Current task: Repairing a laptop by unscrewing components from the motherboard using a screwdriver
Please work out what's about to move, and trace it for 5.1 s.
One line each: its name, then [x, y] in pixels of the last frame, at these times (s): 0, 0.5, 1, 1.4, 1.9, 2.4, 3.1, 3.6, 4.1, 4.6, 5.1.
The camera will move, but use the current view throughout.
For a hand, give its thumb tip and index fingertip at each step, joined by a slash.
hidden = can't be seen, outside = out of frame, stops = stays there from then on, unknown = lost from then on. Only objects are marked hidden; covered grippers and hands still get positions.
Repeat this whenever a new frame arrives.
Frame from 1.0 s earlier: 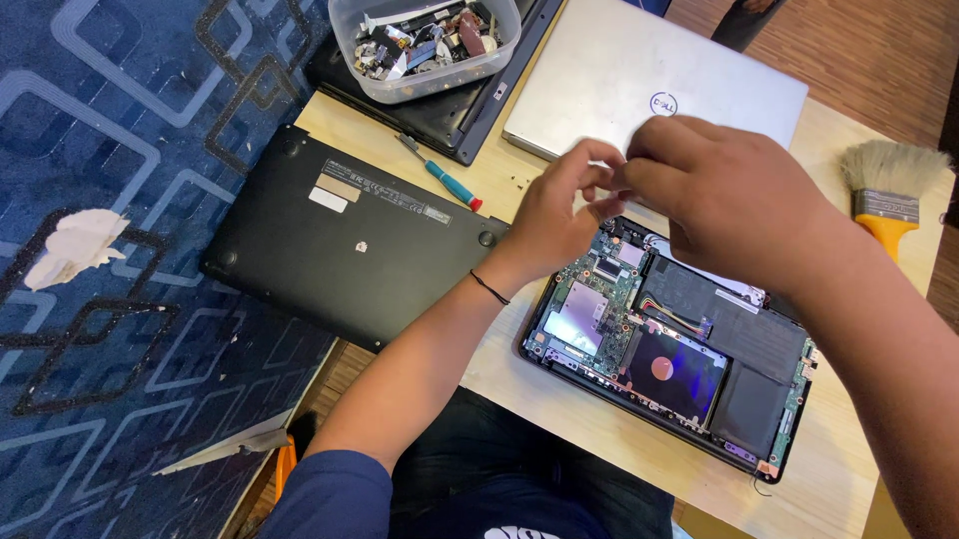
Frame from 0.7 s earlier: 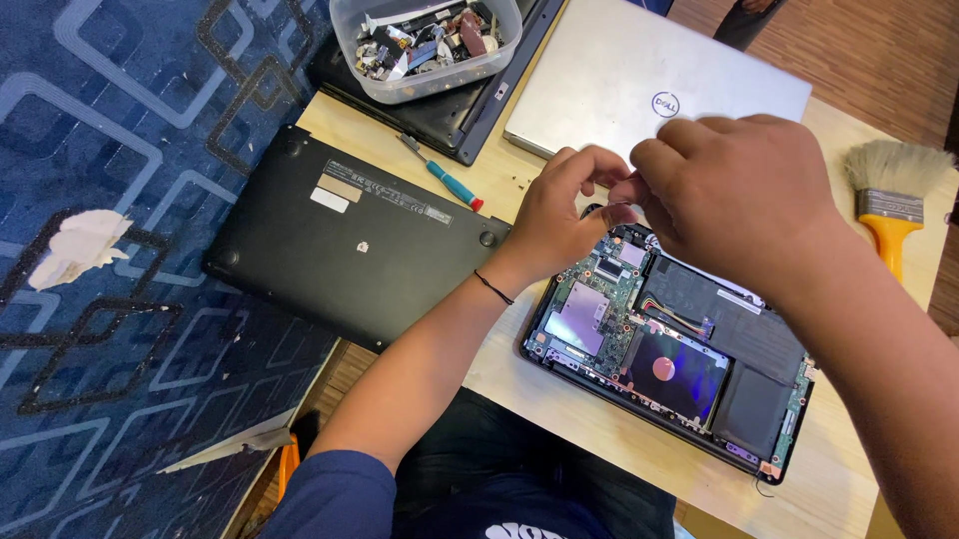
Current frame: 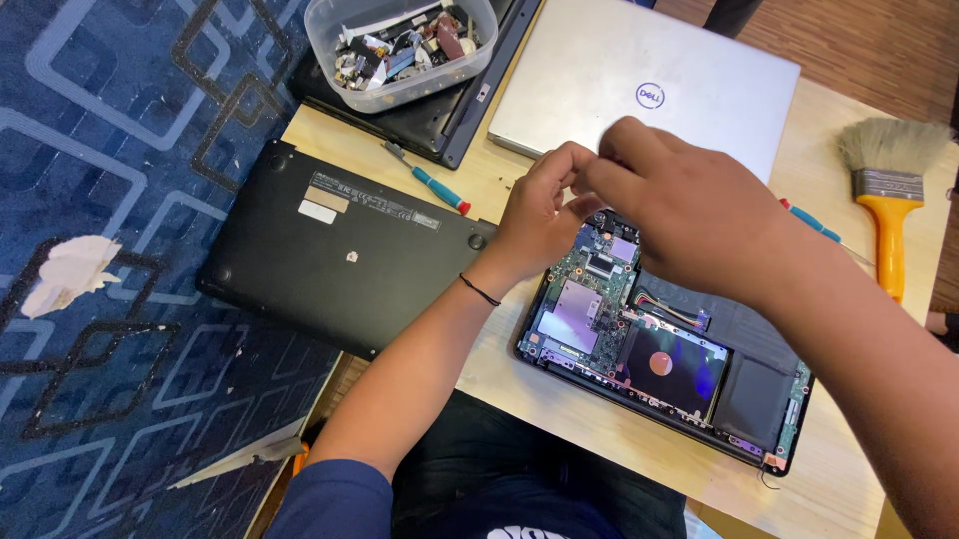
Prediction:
red precision screwdriver: [609, 201] [611, 208] [610, 219] [600, 199] hidden hidden [603, 220] [665, 228] [629, 253] [604, 263] [557, 269]
left hand: [585, 210]/[603, 186] [609, 212]/[605, 189] [617, 218]/[599, 194] [590, 198]/[606, 178] [605, 216]/[603, 176] [594, 201]/[600, 184] [515, 228]/[517, 223] [525, 290]/[543, 284] [532, 291]/[539, 288] [532, 291]/[539, 287] [529, 280]/[545, 262]
right hand: [652, 227]/[598, 179] [605, 183]/[648, 176] [637, 226]/[616, 186] [637, 217]/[609, 169] [612, 219]/[601, 196] [626, 225]/[592, 200] [640, 236]/[611, 208] [672, 233]/[663, 223] [648, 257]/[634, 245] [630, 269]/[599, 261] [568, 261]/[600, 259]

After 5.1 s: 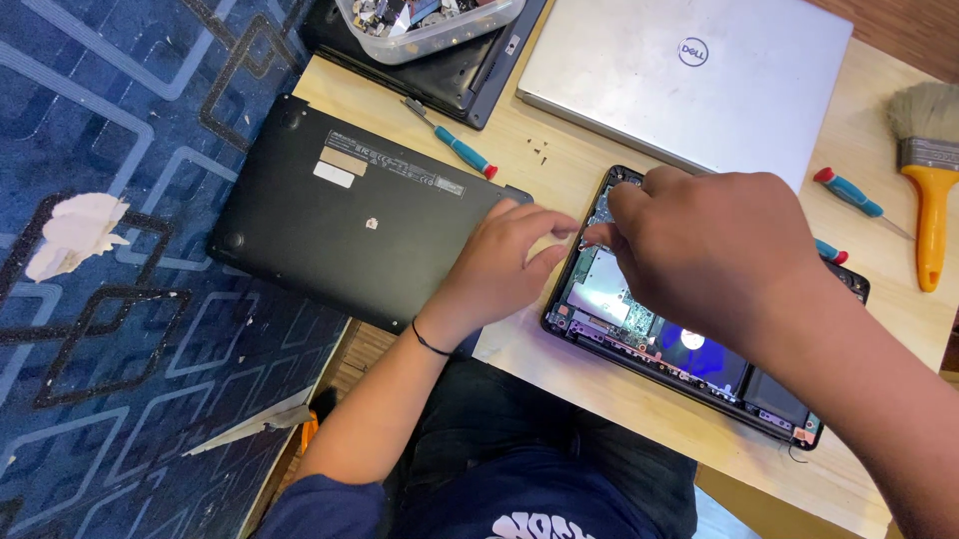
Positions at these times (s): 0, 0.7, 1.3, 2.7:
red precision screwdriver: [596, 237] [593, 216] [613, 231] [612, 224]
left hand: [562, 248]/[579, 230] [602, 228]/[574, 220] [627, 251]/[622, 238] [610, 238]/[629, 222]
right hand: [610, 228]/[644, 226] [608, 222]/[635, 199] [644, 242]/[629, 209] [686, 245]/[623, 212]

